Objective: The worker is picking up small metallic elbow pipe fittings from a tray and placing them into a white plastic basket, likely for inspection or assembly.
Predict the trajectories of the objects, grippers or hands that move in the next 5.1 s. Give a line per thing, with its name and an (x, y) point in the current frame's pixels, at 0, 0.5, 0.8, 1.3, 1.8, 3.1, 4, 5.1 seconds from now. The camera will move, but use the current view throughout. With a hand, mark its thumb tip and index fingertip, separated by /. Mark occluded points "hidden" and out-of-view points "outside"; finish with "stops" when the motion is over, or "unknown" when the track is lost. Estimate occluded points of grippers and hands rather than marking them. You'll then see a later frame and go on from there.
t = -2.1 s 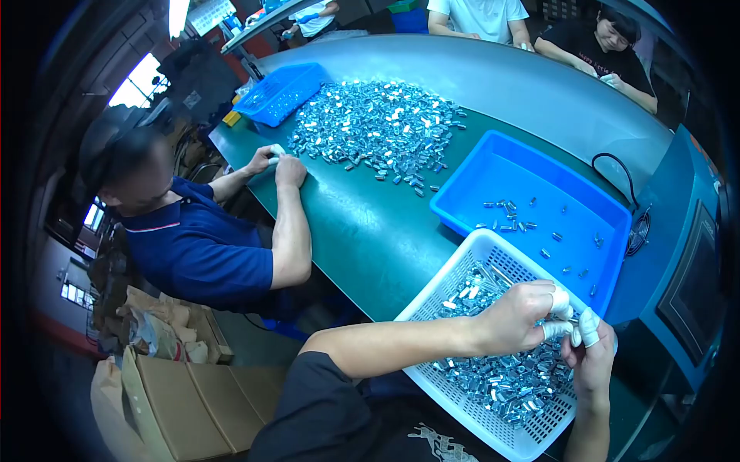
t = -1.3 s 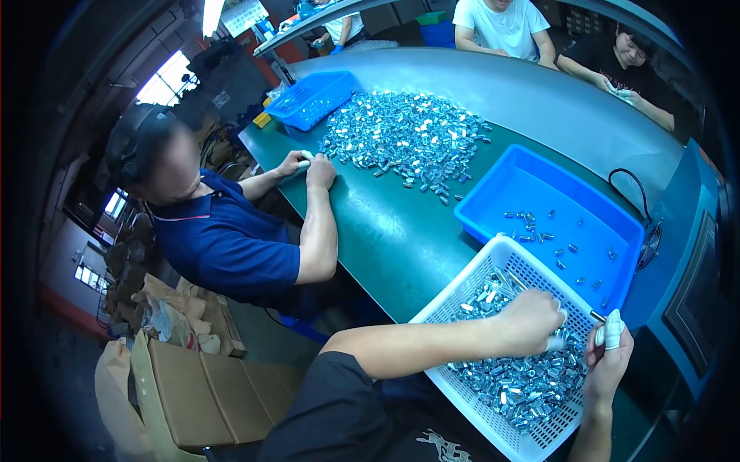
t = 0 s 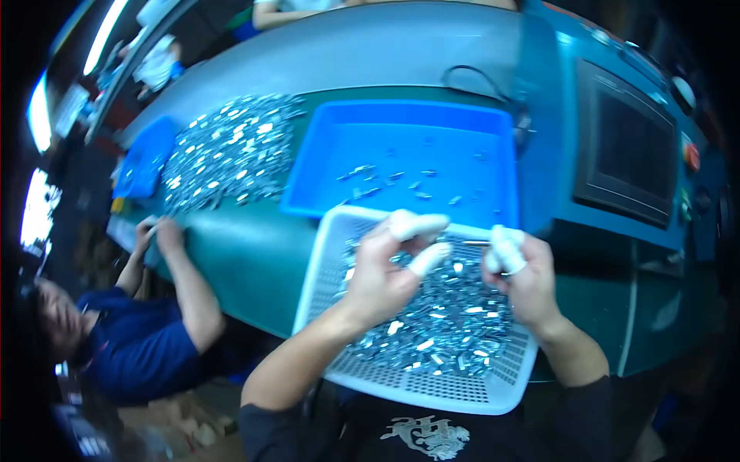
thin steel gauge pin: (476, 243) (478, 256) (479, 264) (489, 233) (487, 245) (467, 262) (489, 241) (486, 244)
small silver metal fitting: (441, 238) (459, 257) (464, 266) hidden hidden hidden hidden hidden
small silver metal fitting: hidden hidden hidden hidden hidden (448, 263) (439, 187) hidden
left hand: (441, 253)/(443, 225) (454, 268)/(459, 250) (463, 275)/(464, 262) (421, 210)/(418, 187) (448, 303)/(440, 287) (446, 277)/(454, 257) (446, 236)/(440, 219) (459, 280)/(460, 265)
right hand: (499, 234)/(491, 267) (495, 245)/(487, 278) (493, 251)/(489, 283) (512, 223)/(501, 260) (509, 235)/(499, 271) (480, 255)/(480, 282) (508, 234)/(500, 267) (506, 234)/(499, 271)

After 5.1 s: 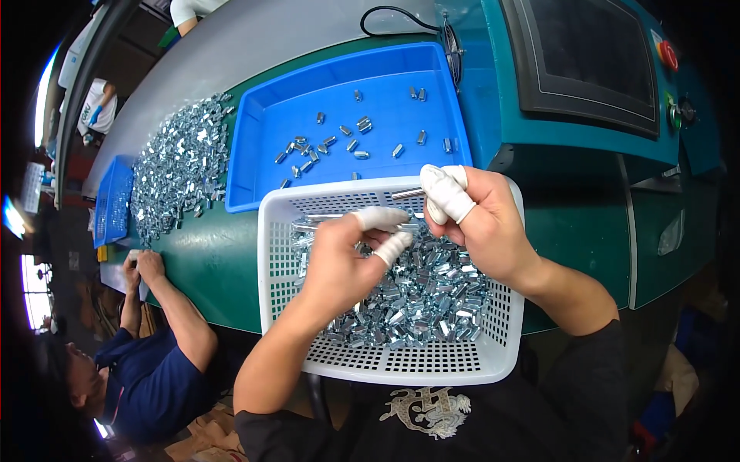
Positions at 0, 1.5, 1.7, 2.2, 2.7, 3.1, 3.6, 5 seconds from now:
thin steel gauge pin: (409, 193) (413, 183) (411, 185) (409, 192) (407, 204) (412, 213) (405, 212) (400, 205)
small silver metal fitting: (407, 228) (360, 153) stops
left hand: (405, 239)/(403, 221) (352, 176)/(346, 156) (383, 232)/(382, 219) (383, 227)/(375, 214) (389, 226)/(387, 200) (396, 232)/(396, 211) (387, 229)/(385, 210) (384, 255)/(389, 240)
right hand: (431, 175)/(437, 221) (437, 168)/(444, 213) (434, 171)/(440, 216) (428, 174)/(437, 218) (426, 187)/(436, 224) (421, 199)/(439, 235) (419, 201)/(426, 234) (422, 184)/(423, 223)

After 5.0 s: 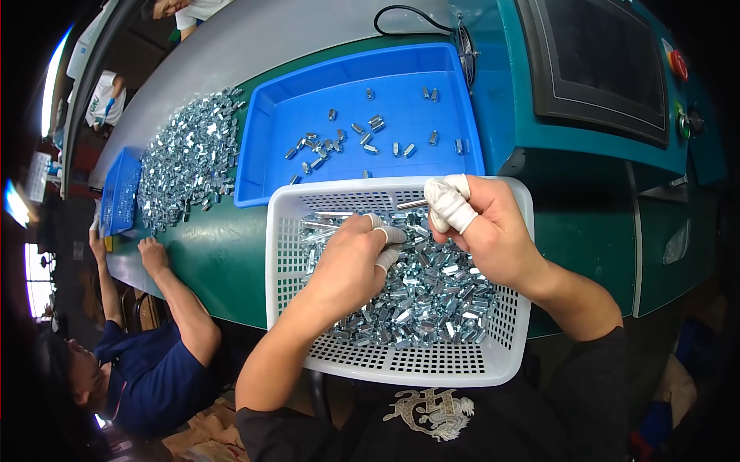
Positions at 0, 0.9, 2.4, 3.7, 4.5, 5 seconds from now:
thin steel gauge pin: (413, 204) (420, 203) (422, 196) (416, 201) (430, 214) (417, 220)
left hand: (393, 254)/(398, 239) (384, 220)/(390, 195) (416, 257)/(399, 229) (426, 248)/(418, 238) (411, 230)/(410, 210) (403, 241)/(399, 222)
right hand: (435, 184)/(434, 223) (436, 201)/(428, 220) (442, 183)/(450, 223) (438, 185)/(443, 224) (441, 195)/(455, 234) (430, 210)/(437, 238)

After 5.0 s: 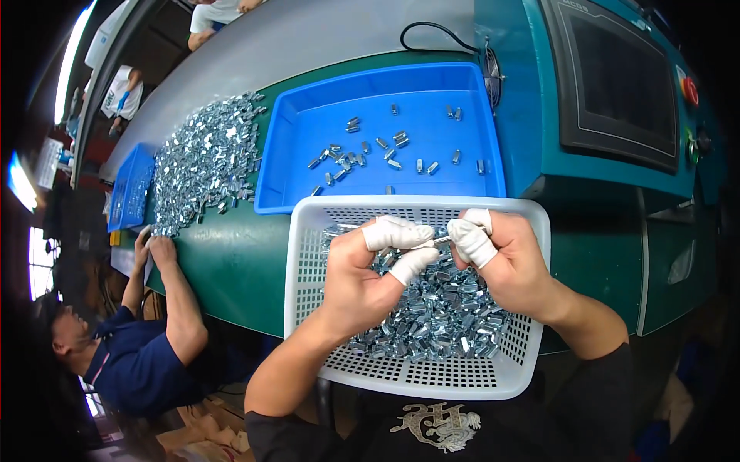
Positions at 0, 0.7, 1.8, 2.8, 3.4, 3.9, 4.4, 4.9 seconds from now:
thin steel gauge pin: (442, 239) (451, 208) (435, 231) (449, 212) (439, 229) (435, 228) (438, 235) (458, 231)
small silver metal fitting: hidden hidden hidden hidden hidden (399, 237) (419, 238) (440, 238)
left hand: (425, 259)/(424, 240) (403, 226)/(397, 212) (419, 251)/(413, 229) (373, 192)/(370, 174) (384, 265)/(377, 259) (397, 233)/(396, 211) (412, 249)/(418, 229) (435, 246)/(439, 234)
right hand: (455, 230)/(460, 257) (472, 193)/(476, 237) (452, 217)/(455, 250) (474, 197)/(474, 237) (461, 211)/(461, 253) (453, 216)/(454, 250) (453, 221)/(454, 256) (468, 214)/(470, 248)

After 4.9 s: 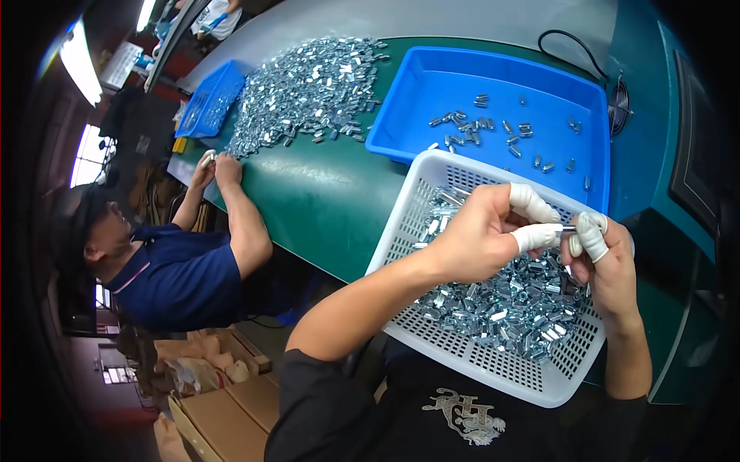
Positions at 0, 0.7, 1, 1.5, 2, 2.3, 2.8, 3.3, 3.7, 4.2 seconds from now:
thin steel gauge pin: (569, 229) (580, 209) (591, 211) (583, 212) (578, 210) (580, 216) (561, 220) (550, 233) (553, 227) (570, 211)
small silver metal fitting: (555, 229) (560, 203) hidden hidden hidden hidden hidden hidden hidden hidden
small silver metal fitting: hidden hidden hidden hidden hidden hidden (537, 216) (526, 230) (536, 223) hidden
left hand: (550, 235)/(554, 225) (558, 213)/(555, 205) (518, 185)/(519, 151) (512, 261)/(514, 251) (518, 259)/(519, 251) (526, 264)/(534, 257) (536, 235)/(534, 213) (526, 246)/(533, 227) (543, 243)/(547, 222) (515, 209)/(507, 193)
right hand: (583, 216)/(574, 248) (605, 211)/(589, 234) (613, 210)/(595, 226) (606, 208)/(593, 236) (602, 206)/(590, 231) (600, 213)/(585, 230) (580, 216)/(569, 247) (564, 227)/(555, 257) (566, 226)/(556, 253) (590, 205)/(577, 240)

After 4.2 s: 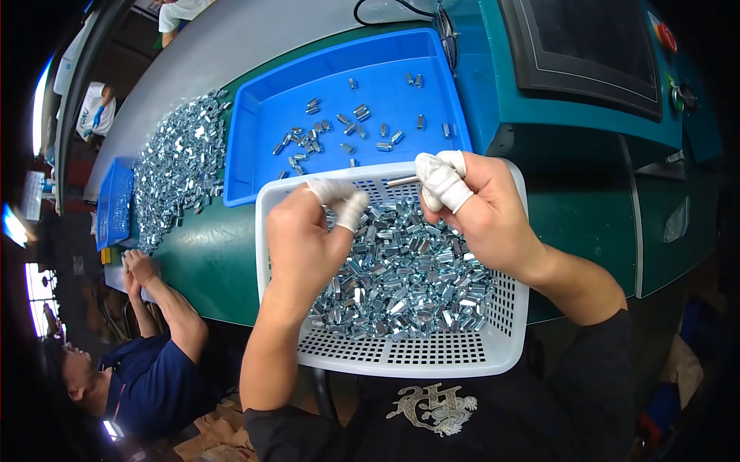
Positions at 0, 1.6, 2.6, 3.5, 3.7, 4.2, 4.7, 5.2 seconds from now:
thin steel gauge pin: (404, 181) (395, 213) (399, 195) (395, 214) (397, 210) (399, 206) (396, 201) (399, 188)
small silver metal fitting: hidden hidden hidden (376, 219) (383, 217) (384, 211) (377, 201) (327, 168)
left hand: (364, 202)/(350, 190) (391, 231)/(387, 208) (357, 215)/(333, 220) (385, 229)/(384, 212) (388, 231)/(381, 206) (392, 224)/(384, 202) (372, 216)/(373, 194) (326, 180)/(320, 161)
right hand: (424, 163)/(430, 207) (410, 201)/(415, 230) (418, 176)/(419, 213) (406, 205)/(405, 226) (409, 195)/(413, 223) (415, 189)/(419, 225) (419, 190)/(417, 215) (423, 180)/(419, 206)

